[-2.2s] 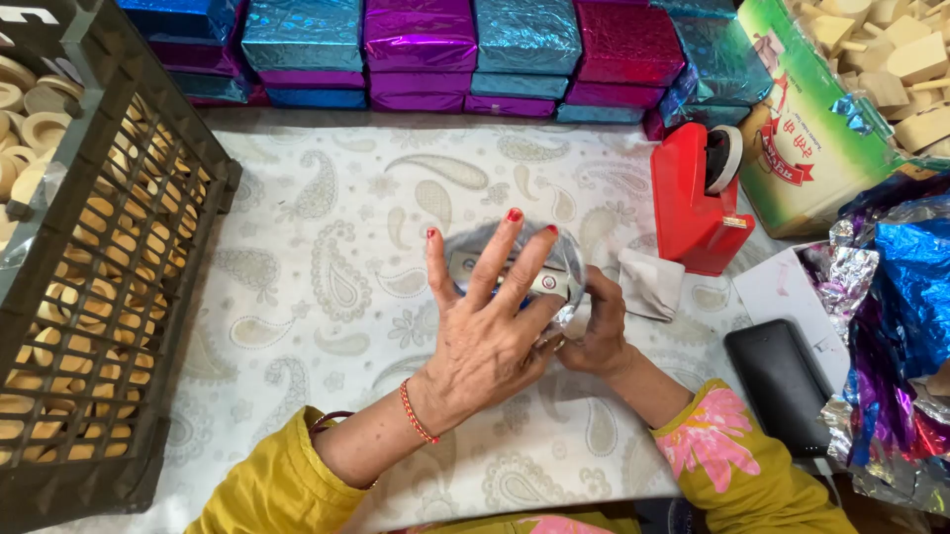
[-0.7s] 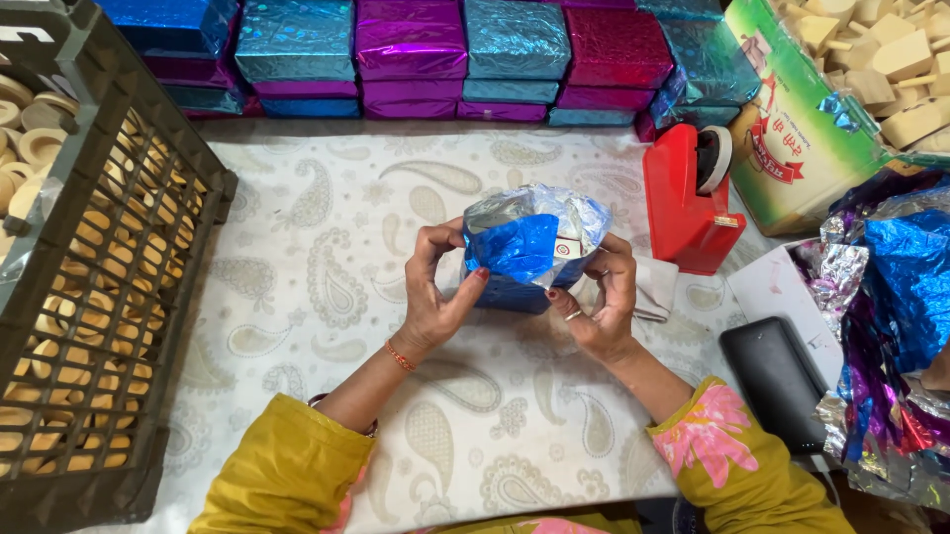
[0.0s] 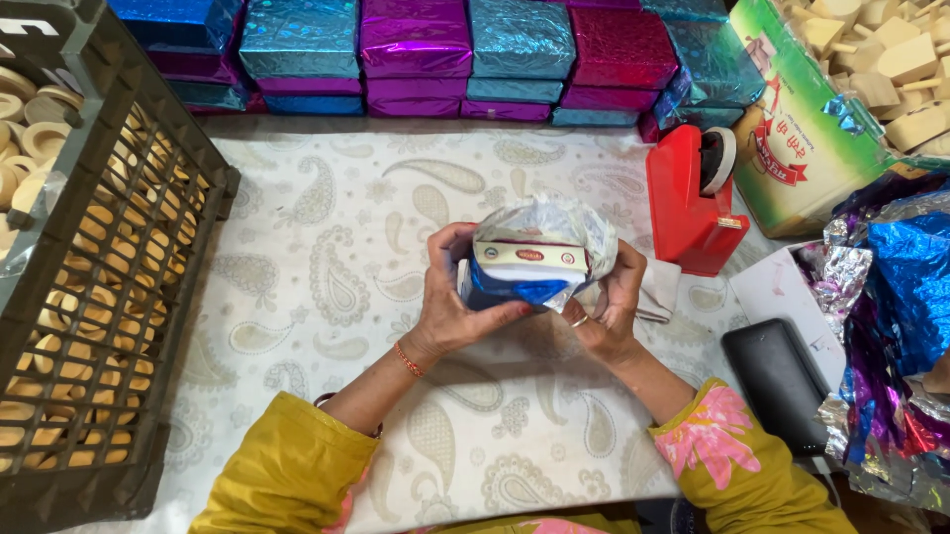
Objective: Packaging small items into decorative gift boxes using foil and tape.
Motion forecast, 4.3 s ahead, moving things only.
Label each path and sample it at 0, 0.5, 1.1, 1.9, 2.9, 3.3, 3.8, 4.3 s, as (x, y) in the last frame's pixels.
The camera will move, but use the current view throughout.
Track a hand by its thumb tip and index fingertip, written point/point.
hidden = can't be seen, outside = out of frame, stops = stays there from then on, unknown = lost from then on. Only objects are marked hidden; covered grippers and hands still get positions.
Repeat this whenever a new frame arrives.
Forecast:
small box wrapped in blue foil: (531, 267) (545, 275) (554, 286) (546, 279) (543, 287) (540, 300) (544, 295) (542, 288)
left hand: (525, 309)/(472, 228) (535, 292)/(509, 244) (536, 292)/(532, 270) (525, 277)/(507, 246) (527, 274)/(529, 261) (534, 315)/(502, 239) (534, 306)/(491, 226) (531, 284)/(531, 265)
right hand: (562, 305)/(608, 243) (565, 297)/(571, 258) (570, 288)/(576, 266) (533, 332)/(544, 307) (520, 328)/(534, 282) (554, 358)/(557, 290) (548, 328)/(570, 302) (539, 310)/(549, 292)

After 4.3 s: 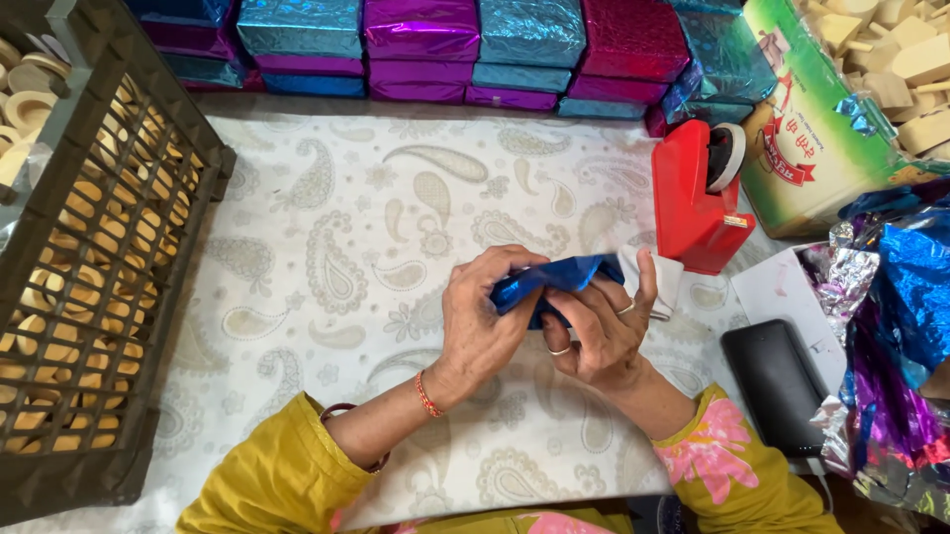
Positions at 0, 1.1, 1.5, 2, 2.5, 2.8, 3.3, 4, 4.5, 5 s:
left hand: (540, 282)/(541, 263) (537, 296)/(502, 237) (534, 283)/(500, 231) (538, 286)/(507, 235) (541, 287)/(507, 236) (553, 289)/(510, 234) (543, 281)/(511, 235) (551, 280)/(509, 231) (545, 279)/(506, 235) (522, 277)/(501, 274)
right hand: (547, 309)/(558, 291) (548, 336)/(595, 308) (585, 285)/(627, 235) (584, 275)/(600, 271) (571, 285)/(572, 278) (565, 298)/(570, 279) (580, 313)/(571, 277) (594, 306)/(580, 280) (563, 311)/(568, 266) (555, 298)/(571, 264)

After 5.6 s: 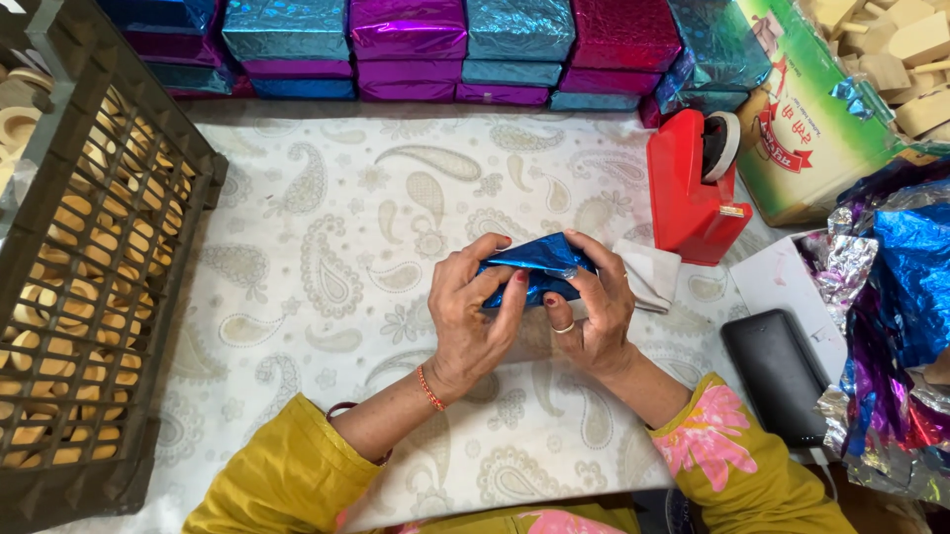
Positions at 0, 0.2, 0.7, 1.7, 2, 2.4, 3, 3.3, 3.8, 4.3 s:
left hand: (521, 276)/(518, 267) (522, 275)/(509, 254) (522, 271)/(520, 260) (526, 286)/(526, 266) (530, 285)/(531, 274) (526, 285)/(530, 275) (526, 285)/(531, 274) (520, 290)/(538, 282) (522, 290)/(531, 270) (521, 290)/(529, 265)
right hand: (545, 296)/(560, 261) (544, 294)/(561, 264) (547, 291)/(575, 248) (579, 290)/(598, 254) (567, 288)/(584, 244) (572, 284)/(592, 254) (582, 283)/(586, 270) (594, 292)/(567, 279) (553, 288)/(565, 273) (558, 285)/(579, 286)

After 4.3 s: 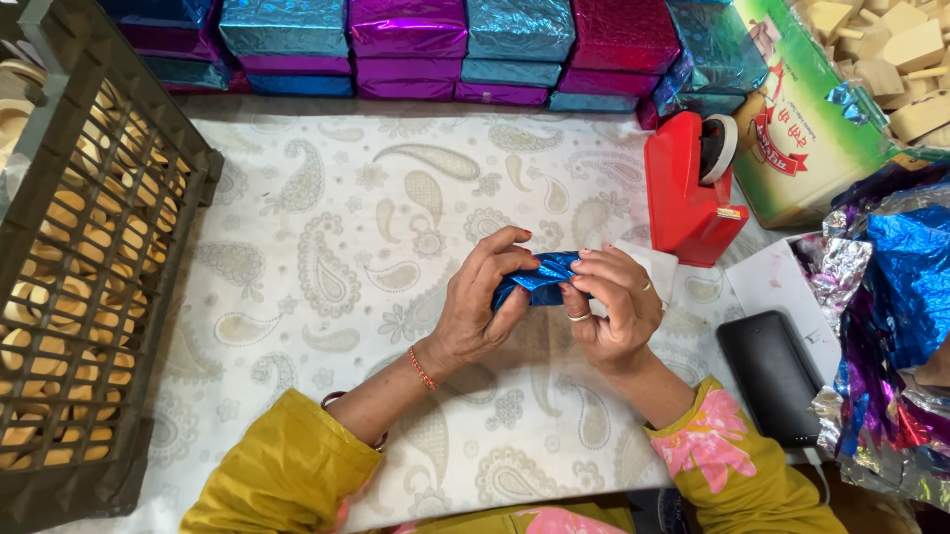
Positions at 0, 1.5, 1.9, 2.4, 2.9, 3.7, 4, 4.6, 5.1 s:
small box wrapped in blue foil: (545, 277) (541, 279) (541, 279) (541, 281) (540, 281) (534, 262) (539, 258) (553, 255) (552, 263)
left hand: (522, 286)/(530, 260) (528, 296)/(535, 285) (525, 294)/(537, 292) (538, 292)/(531, 258) (535, 286)/(537, 268) (537, 283)/(522, 263) (538, 286)/(529, 262) (534, 286)/(529, 261) (540, 291)/(533, 271)
right hand: (559, 280)/(580, 282) (558, 293)/(557, 295) (557, 291)/(564, 272) (562, 272)/(568, 264) (559, 275)/(564, 266) (539, 285)/(552, 256) (547, 281)/(561, 257) (594, 262)/(604, 233) (589, 264)/(586, 254)

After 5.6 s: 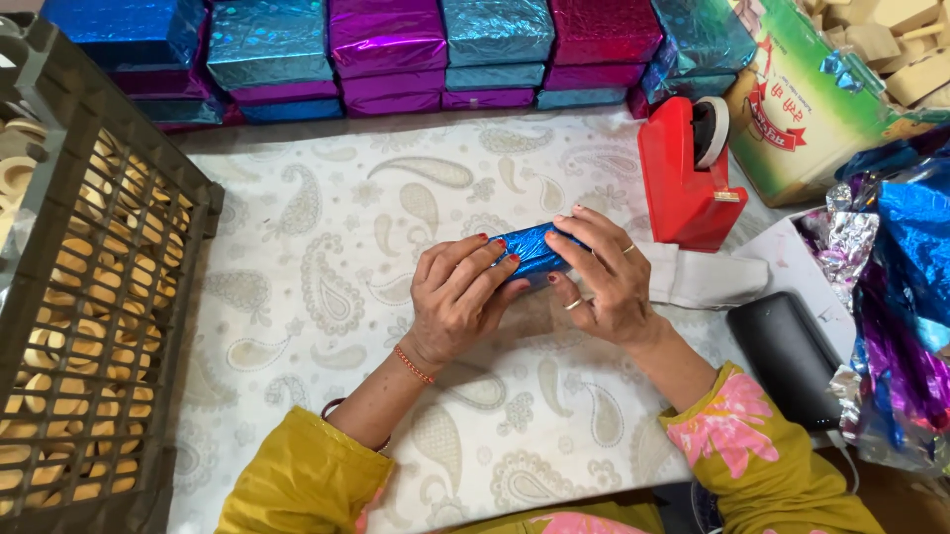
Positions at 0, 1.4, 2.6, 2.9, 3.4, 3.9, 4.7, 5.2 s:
right hand: (550, 267)/(552, 235) (739, 172)/(749, 173) (737, 183)/(733, 179) (729, 197)/(727, 193) (718, 217)/(733, 213) (764, 203)/(723, 221) (725, 213)/(718, 222) (725, 216)/(721, 224)

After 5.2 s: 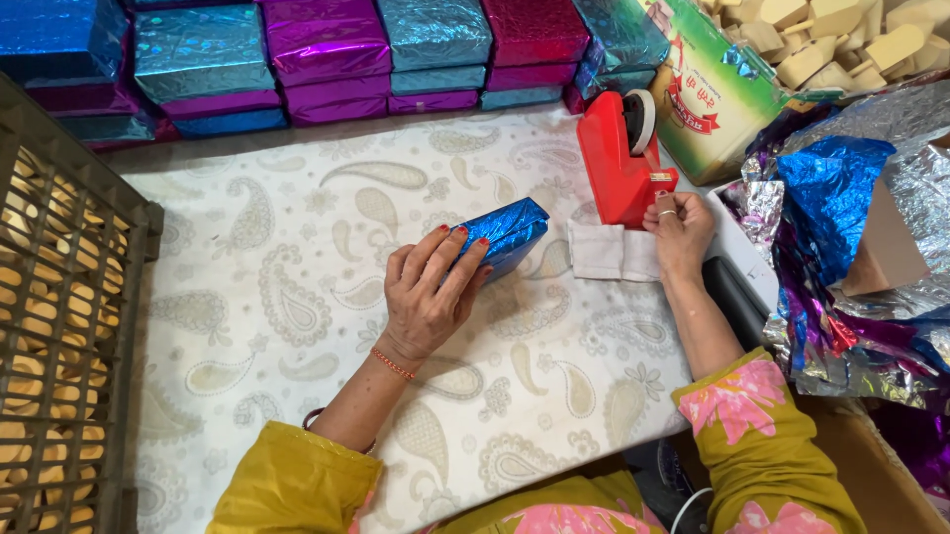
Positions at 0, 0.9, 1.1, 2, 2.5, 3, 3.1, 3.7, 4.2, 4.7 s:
small box wrapped in blue foil: (494, 242) (500, 240) (499, 240) (495, 233) (490, 217) (494, 213) (497, 208) (491, 207) (497, 213) (507, 192)
left hand: (486, 265)/(483, 242) (497, 267)/(497, 249) (497, 270)/(501, 251) (496, 262)/(494, 242) (480, 248)/(476, 224) (460, 231)/(407, 192) (457, 229)/(416, 208) (459, 231)/(451, 216) (452, 227)/(442, 200) (457, 229)/(446, 208)
right hand: (662, 192)/(659, 199) (535, 238)/(532, 245) (533, 239)/(535, 251) (546, 238)/(562, 244) (515, 249)/(511, 208) (513, 243)/(528, 209) (526, 230)/(547, 190) (512, 242)/(503, 238) (555, 198)/(549, 178) (550, 194)/(539, 181)

